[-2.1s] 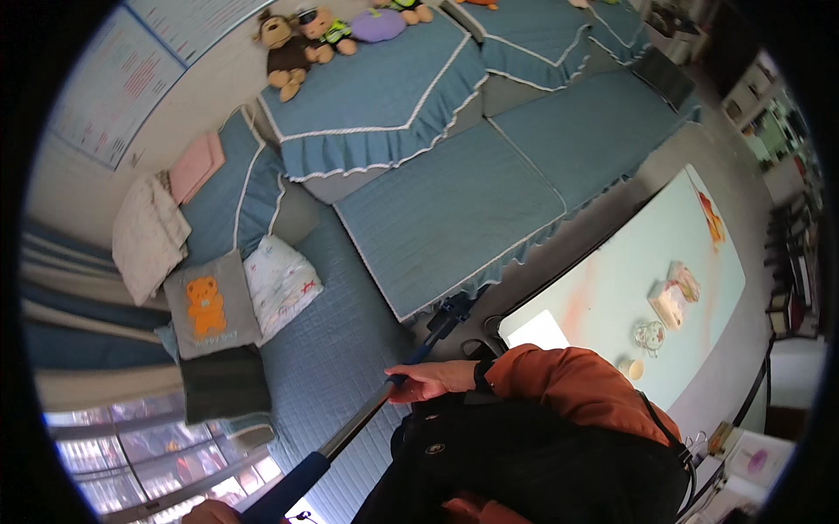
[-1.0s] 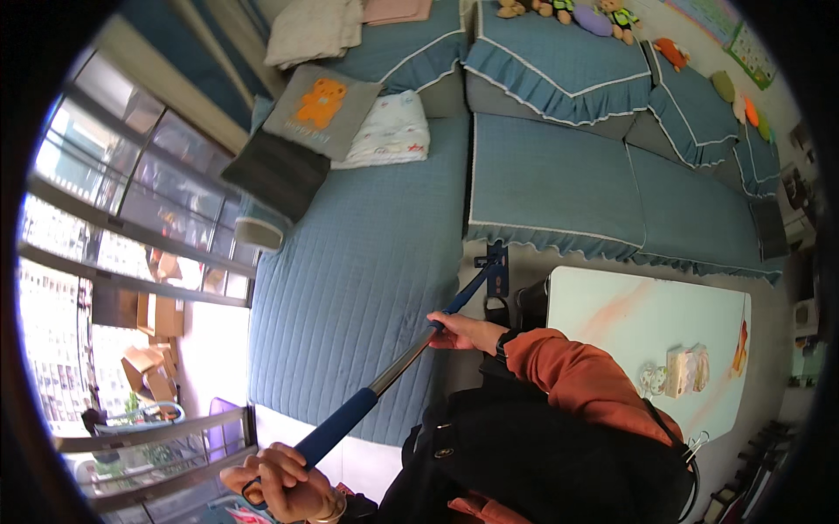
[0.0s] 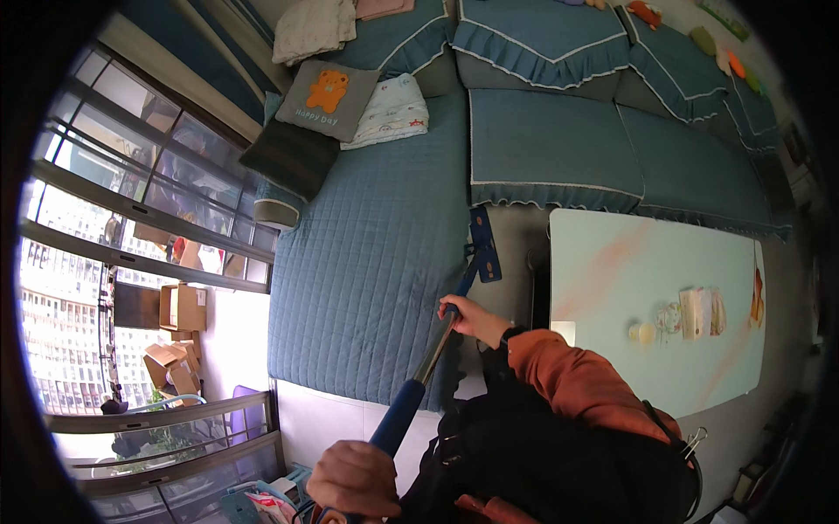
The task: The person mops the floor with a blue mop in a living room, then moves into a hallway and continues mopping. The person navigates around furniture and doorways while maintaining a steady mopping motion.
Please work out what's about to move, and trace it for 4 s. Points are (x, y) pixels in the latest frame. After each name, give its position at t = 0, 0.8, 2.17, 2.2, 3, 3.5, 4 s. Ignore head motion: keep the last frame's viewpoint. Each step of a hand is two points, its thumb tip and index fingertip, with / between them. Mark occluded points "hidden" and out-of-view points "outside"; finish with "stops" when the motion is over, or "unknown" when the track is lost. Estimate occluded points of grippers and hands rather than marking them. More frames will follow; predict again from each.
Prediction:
blue flat mop: (442, 335) (455, 487) (481, 514) (482, 521) outside outside outside
left hand: outside/(387, 511) outside outside outside unknown
right hand: (443, 299)/(443, 302) (450, 409)/(451, 411) (466, 426)/(465, 428) (467, 435)/(466, 436) (496, 478)/(497, 480) (499, 522)/(502, 521) (489, 473)/(491, 474)

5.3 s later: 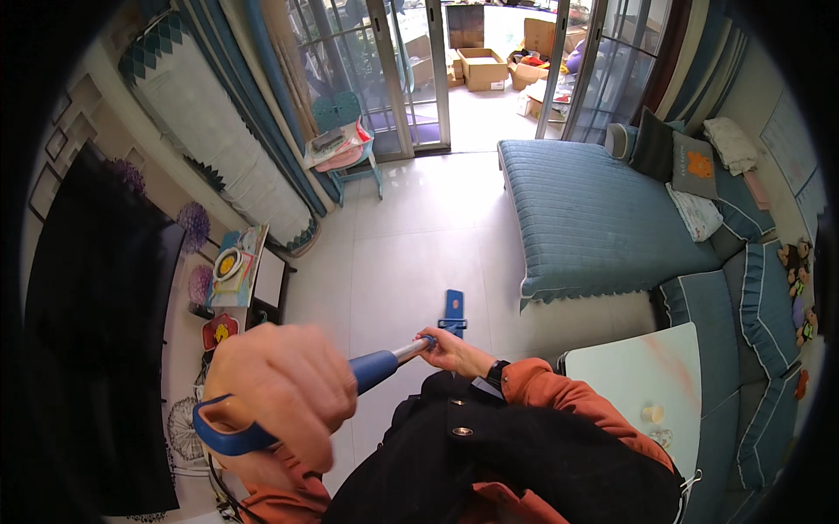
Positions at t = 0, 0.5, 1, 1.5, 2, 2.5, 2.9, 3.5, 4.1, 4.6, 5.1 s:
blue flat mop: (414, 347) (469, 267) (423, 262) (427, 318) (426, 422) outside (397, 429) (482, 223) (476, 155) (438, 99) (446, 70)
left hand: (286, 483)/(312, 465) (411, 266)/(387, 269) (469, 265)/(458, 262) (453, 452)/(422, 465) outside unknown
right hand: (422, 330)/(422, 334) (475, 275)/(475, 280) (409, 290)/(409, 296) (425, 328)/(428, 333) (450, 379)/(451, 382) (371, 498)/(373, 501) (412, 392)/(413, 398) (479, 234)/(478, 240) (471, 199)/(470, 203) (444, 142)/(443, 145) (446, 111)/(446, 114)

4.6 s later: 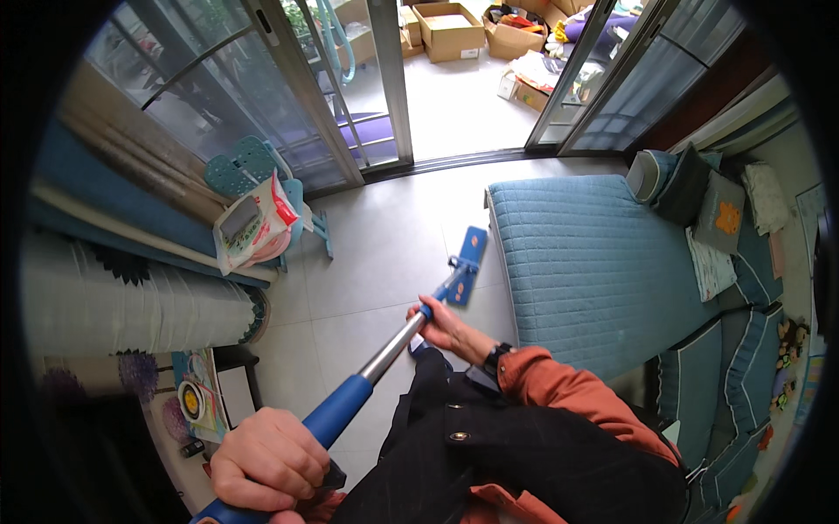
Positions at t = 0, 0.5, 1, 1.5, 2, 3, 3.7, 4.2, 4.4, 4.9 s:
blue flat mop: (410, 329) (419, 194) (565, 82) (607, 89) (597, 68) (616, 121) (598, 119) (521, 109) (513, 102) (543, 123)
left hand: outside/(280, 499) (298, 182)/(266, 175) (608, 15)/(595, 7) (624, 61)/(624, 50) (592, 37)/(595, 28) (618, 132)/(610, 137) (607, 142)/(604, 141) (531, 138)/(538, 137) (523, 132)/(519, 133) (561, 128)/(561, 128)
right hand: (419, 295)/(418, 306) (415, 222)/(416, 229) (531, 119)/(530, 123) (596, 117)/(589, 113) (595, 93)/(593, 97) (626, 107)/(619, 102) (604, 106)/(605, 103) (514, 85)/(526, 79) (503, 76)/(513, 73) (538, 18)/(553, 28)

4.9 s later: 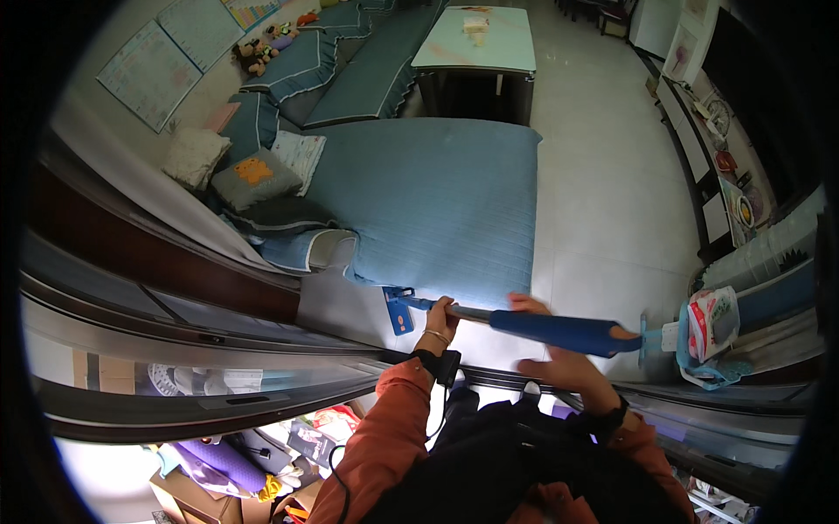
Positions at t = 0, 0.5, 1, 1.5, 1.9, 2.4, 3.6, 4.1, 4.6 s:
blue flat mop: (469, 313) (461, 343) (545, 419) (604, 457) (631, 435) (658, 475) hidden hidden (628, 507)
left hand: (450, 298)/(447, 301) (448, 318)/(441, 323) (523, 371)/(520, 378) (582, 401)/(576, 407) (608, 383)/(597, 386) (569, 344)/(584, 333) outside (585, 514)/(603, 511) (604, 428)/(616, 412)
right hand: (515, 364)/(515, 318) (570, 435)/(574, 425) outside outside outside (607, 517)/(624, 513) (590, 511)/(602, 507) (608, 516)/(614, 515) (619, 488)/(624, 492)

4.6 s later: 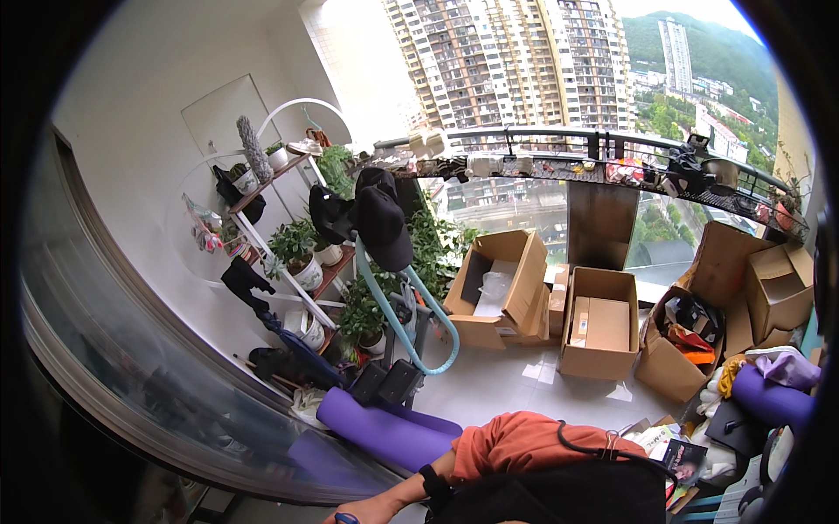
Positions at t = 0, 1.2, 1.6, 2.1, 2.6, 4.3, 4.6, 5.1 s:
blue flat mop: (346, 519) outside outside outside outside outside outside outside

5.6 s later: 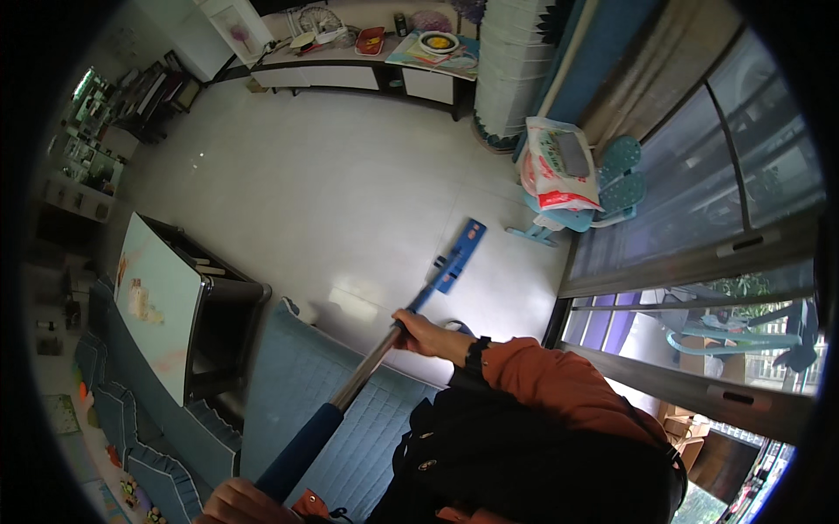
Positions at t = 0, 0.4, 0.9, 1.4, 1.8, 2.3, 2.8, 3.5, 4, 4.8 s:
blue flat mop: (385, 345) (377, 255) (341, 300) (295, 258) (260, 363) (240, 373) (262, 359) (278, 305) (197, 224) (190, 165)
left hand: outside (365, 425)/(345, 425) (140, 425)/(143, 431) (207, 382)/(203, 382) (150, 505)/(156, 503) (183, 507)/(178, 503) (181, 488)/(191, 486) (124, 351)/(138, 356) (75, 258)/(82, 266) (85, 174)/(83, 173)
right hand: (393, 314)/(391, 325) (386, 239)/(387, 249) (383, 303)/(383, 316) (322, 246)/(325, 257) (312, 327)/(311, 338) (281, 334)/(282, 343) (311, 310)/(313, 318) (350, 292)/(346, 301) (252, 236)/(251, 245) (247, 184)/(245, 190)

